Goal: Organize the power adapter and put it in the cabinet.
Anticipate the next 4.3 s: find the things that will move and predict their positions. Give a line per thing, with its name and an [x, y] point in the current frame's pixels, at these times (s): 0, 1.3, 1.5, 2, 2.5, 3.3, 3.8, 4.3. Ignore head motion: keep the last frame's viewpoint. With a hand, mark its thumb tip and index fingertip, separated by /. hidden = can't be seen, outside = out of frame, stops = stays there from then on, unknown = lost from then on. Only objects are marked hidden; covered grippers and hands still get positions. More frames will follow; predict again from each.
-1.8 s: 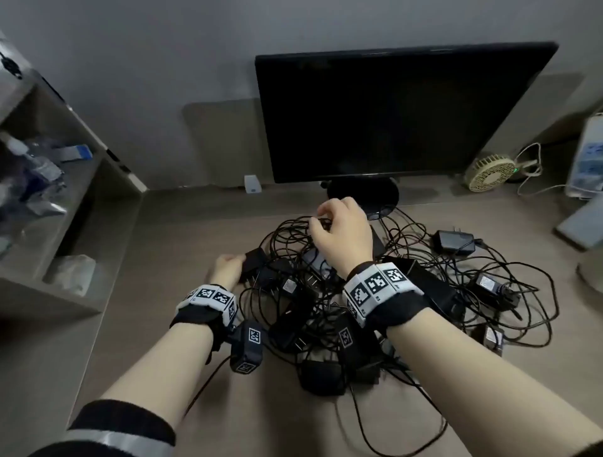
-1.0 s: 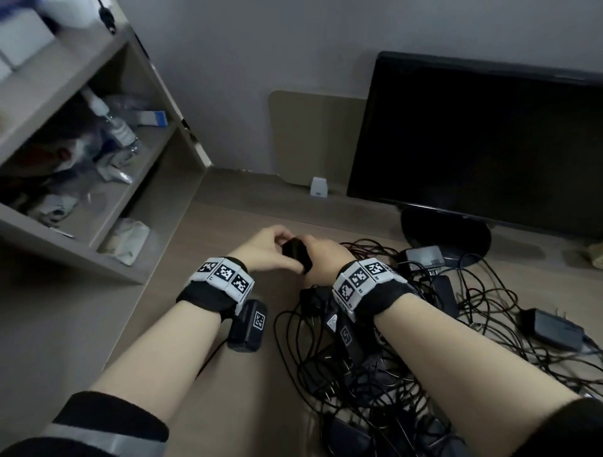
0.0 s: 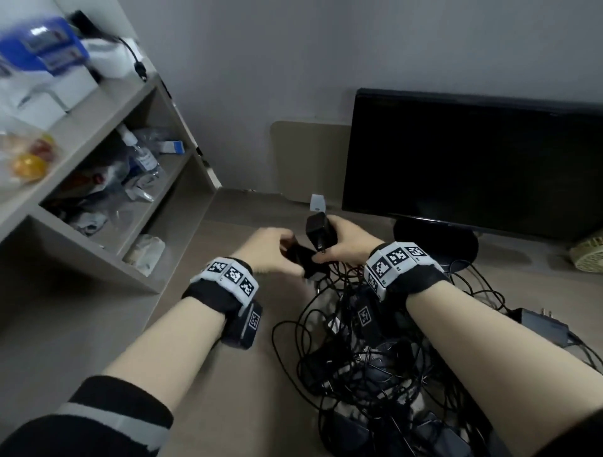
black power adapter with cable: [320, 230] [439, 124] [380, 215] [340, 272] [391, 237] [170, 423] [234, 344] [315, 301]
black power adapter with cable: [301, 257] [463, 146] [429, 216] [347, 301] hidden hidden hidden hidden
left hand: [302, 274]/[296, 256] [278, 130]/[259, 167] [322, 117]/[300, 139] [332, 183]/[300, 205] [252, 146]/[250, 189] unknown
right hand: [310, 259]/[312, 225] [422, 129]/[419, 131] [385, 198]/[388, 213] [342, 161]/[365, 175] [379, 97]/[409, 103] [116, 208]/[138, 261] [211, 126]/[208, 176] [337, 63]/[334, 109]

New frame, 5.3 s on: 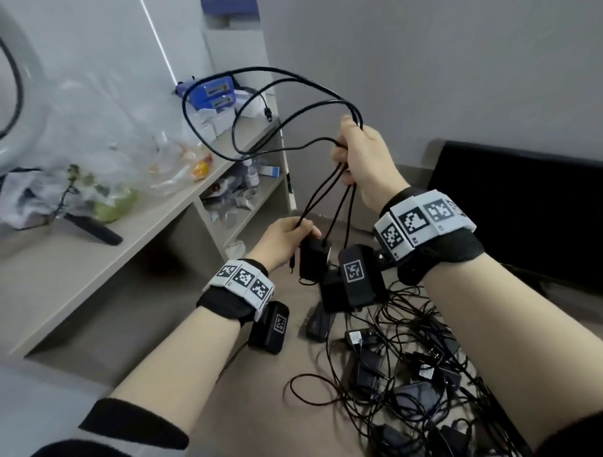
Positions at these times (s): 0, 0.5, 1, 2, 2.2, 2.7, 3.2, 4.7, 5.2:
black power adapter with cable: [314, 258] [288, 272] [277, 304] [273, 257] [276, 253] [275, 239] [286, 261] [191, 275] [192, 273]
black power adapter with cable: [334, 292] [302, 312] [268, 333] [251, 273] [258, 266] [288, 276] [279, 282] [190, 295] [184, 290]
left hand: [310, 222]/[318, 239] [224, 182]/[229, 167] [262, 232]/[271, 246] [268, 209]/[260, 219] [263, 200]/[261, 211] [270, 200]/[268, 209] [278, 216]/[280, 227] unknown
right hand: [344, 117]/[346, 139] [274, 179]/[272, 199] [262, 222]/[258, 234] [281, 294]/[280, 259] [268, 298]/[274, 260] [291, 288]/[301, 258] [289, 294]/[290, 255] [200, 301]/[209, 284] [193, 295]/[202, 281]

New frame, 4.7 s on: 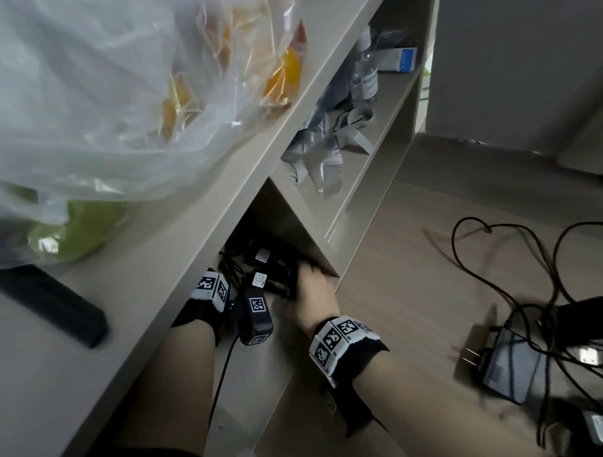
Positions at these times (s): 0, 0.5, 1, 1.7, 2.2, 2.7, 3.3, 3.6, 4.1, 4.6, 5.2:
black power adapter with cable: [271, 282] [263, 275] [253, 276] [254, 263] [257, 266] [252, 267] stops
black power adapter with cable: [509, 363] [509, 363] [509, 363] [509, 363] [509, 363] [513, 369] [476, 324] [494, 276] outside outside hidden
black power adapter with cable: [577, 322] [577, 322] [577, 322] [577, 322] [577, 322] [581, 326] [587, 332] outside outside hidden hidden
right hand: [287, 297]/[295, 268] [277, 288]/[285, 263] [279, 297]/[288, 276] [285, 300]/[284, 267] [357, 312]/[335, 292] [587, 314]/[565, 297] [601, 354]/outside outside outside unknown

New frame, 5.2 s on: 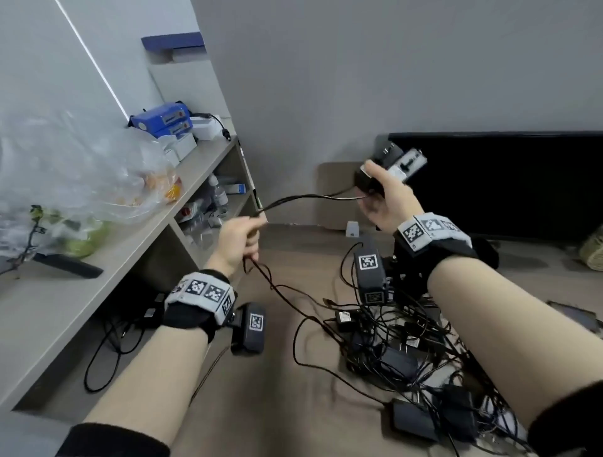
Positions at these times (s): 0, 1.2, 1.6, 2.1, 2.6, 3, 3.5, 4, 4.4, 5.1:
black power adapter with cable: [377, 167] [351, 247] [336, 269] [333, 272] [343, 259] [344, 274] [349, 249] [354, 251] [334, 264] [267, 291]
black power adapter with cable: [405, 166] hidden [347, 248] [328, 243] [356, 245] [347, 244] [365, 243] [352, 213] [352, 250] [276, 272]
left hand: [260, 219]/[251, 231] [280, 222]/[282, 249] [273, 69]/[273, 108] [284, 41]/[286, 69] [288, 106]/[302, 133] [345, 178]/[340, 184] [334, 212]/[332, 227] [311, 269]/[309, 270] [307, 212]/[273, 153] [225, 251]/[229, 249]
right hand: [361, 165]/[365, 170] [343, 157]/[349, 171] [302, 177]/[328, 168] [294, 160]/[313, 157] [305, 167]/[304, 181] [324, 152]/[327, 163] [344, 129]/[347, 136] [352, 109]/[356, 119] [304, 176]/[309, 182] [233, 210]/[240, 214]

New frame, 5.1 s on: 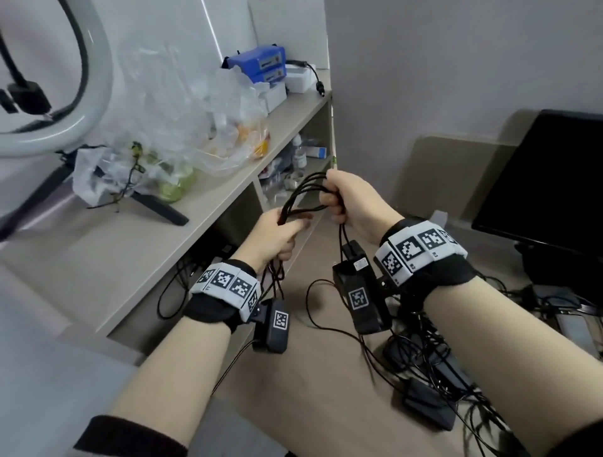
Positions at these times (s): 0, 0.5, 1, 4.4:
black power adapter with cable: [343, 276] [276, 277] [267, 274] [216, 276]
black power adapter with cable: [355, 256] [291, 272] [281, 273] [209, 282]
left hand: [306, 222]/[311, 221] [286, 226]/[284, 248] [270, 235]/[263, 252] [185, 279]/[182, 281]
right hand: [326, 180]/[335, 186] [273, 192]/[271, 201] [288, 270]/[279, 275] [243, 289]/[233, 281]

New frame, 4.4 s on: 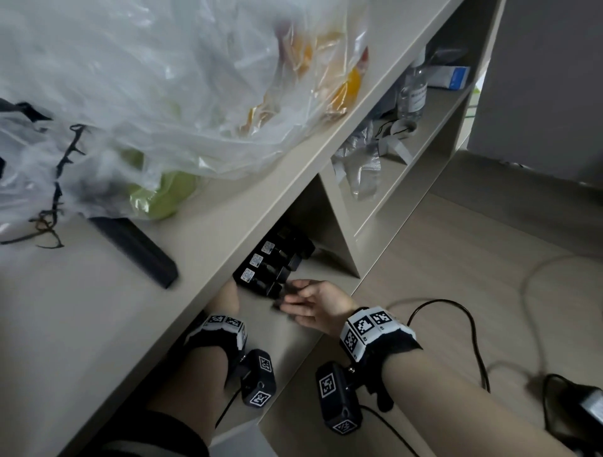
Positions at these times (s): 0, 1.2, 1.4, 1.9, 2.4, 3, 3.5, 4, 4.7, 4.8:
black power adapter with cable: hidden outside [581, 386] outside outside outside outside outside outside outside
black power adapter with cable: hidden outside outside outside outside outside [540, 440] [542, 380] outside outside
left hand: [228, 278]/[227, 274] [591, 436]/[586, 396] [559, 394]/[552, 365] outside [547, 439]/[550, 431] outside outside/[529, 413] [569, 379]/[547, 360] outside outside
right hand: [301, 298]/[288, 285] outside outside outside outside outside outside outside outside outside

